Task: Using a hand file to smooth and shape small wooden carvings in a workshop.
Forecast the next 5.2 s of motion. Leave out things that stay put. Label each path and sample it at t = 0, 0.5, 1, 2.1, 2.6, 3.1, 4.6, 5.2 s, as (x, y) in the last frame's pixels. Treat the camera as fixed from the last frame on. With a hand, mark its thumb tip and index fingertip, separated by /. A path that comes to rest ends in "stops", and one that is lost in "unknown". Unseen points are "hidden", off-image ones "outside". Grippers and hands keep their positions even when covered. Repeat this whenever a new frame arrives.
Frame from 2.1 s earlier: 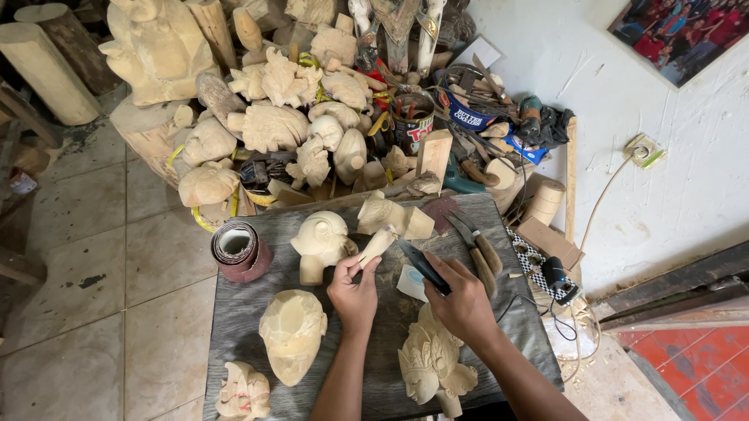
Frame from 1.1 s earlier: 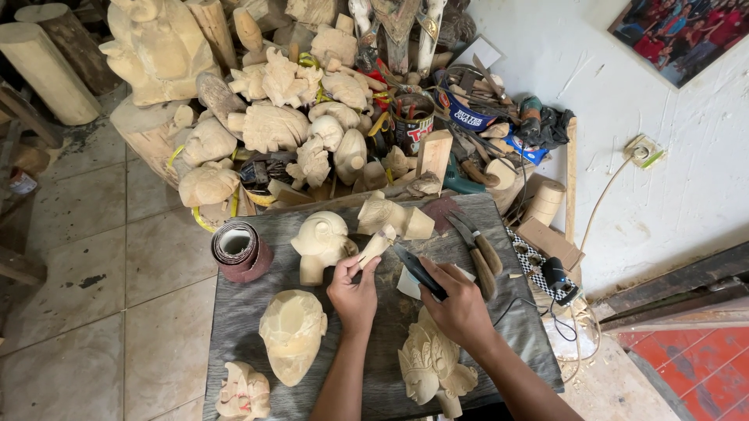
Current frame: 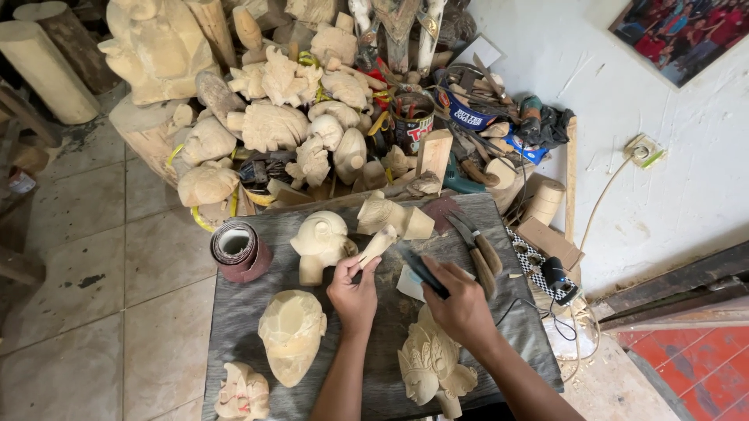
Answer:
right hand: (426, 281)/(425, 253) (422, 292)/(418, 260) (426, 286)/(423, 254) (424, 292)/(423, 259) (427, 286)/(427, 254) (422, 296)/(419, 262) (429, 287)/(426, 255) (427, 291)/(425, 256)

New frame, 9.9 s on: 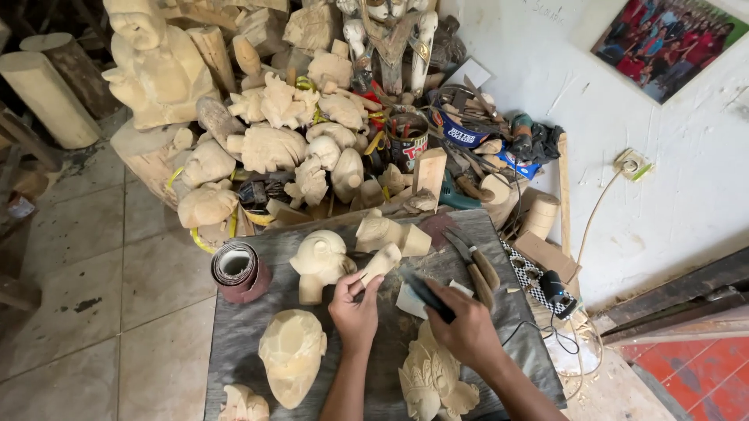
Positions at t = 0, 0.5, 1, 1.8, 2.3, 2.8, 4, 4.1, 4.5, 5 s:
left hand: (380, 280)/(366, 273) (379, 279)/(365, 271) (384, 281)/(370, 274) (379, 281)/(370, 278) (377, 280)/(372, 281) stops
right hand: (431, 306)/(426, 275) (426, 314)/(425, 280) (427, 317)/(425, 283) (426, 314)/(424, 281) (429, 314)/(425, 283) (431, 306)/(426, 273) (428, 319)/(423, 284) (435, 301)/(435, 271) (426, 320)/(423, 285) (433, 306)/(426, 274)

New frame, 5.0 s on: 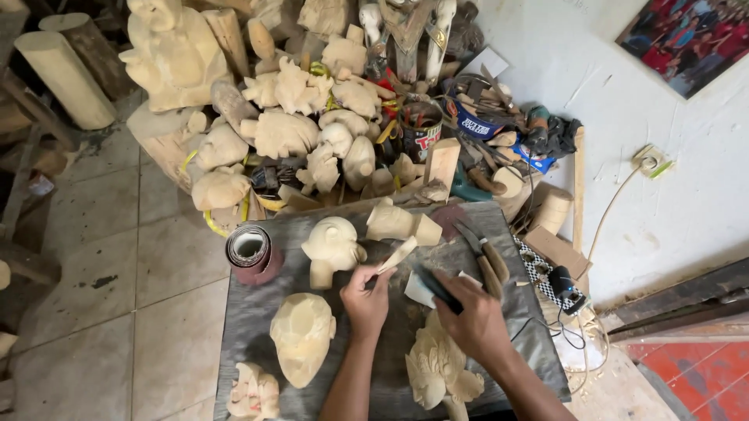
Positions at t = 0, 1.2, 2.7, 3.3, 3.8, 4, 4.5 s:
right hand: (442, 296)/(435, 264) (439, 299)/(430, 265) (433, 313)/(430, 280) (441, 301)/(440, 269) (432, 311)/(431, 277) (442, 297)/(439, 268) (442, 299)/(438, 268)

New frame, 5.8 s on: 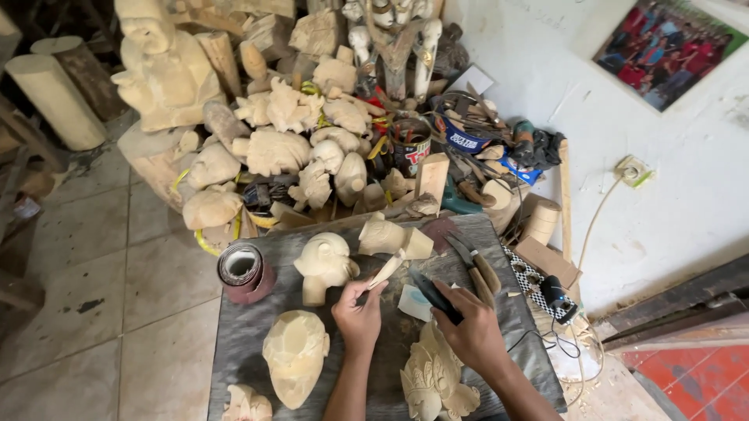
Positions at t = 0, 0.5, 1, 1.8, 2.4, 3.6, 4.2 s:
left hand: (384, 284)/(377, 287) (385, 284)/(378, 284) (385, 285)/(379, 285) (383, 282)/(373, 289) (382, 283)/(365, 273) stops
right hand: (435, 310)/(437, 277) (436, 309)/(438, 276) (438, 308)/(441, 275) (436, 311)/(442, 279) (430, 316)/(427, 283) stops

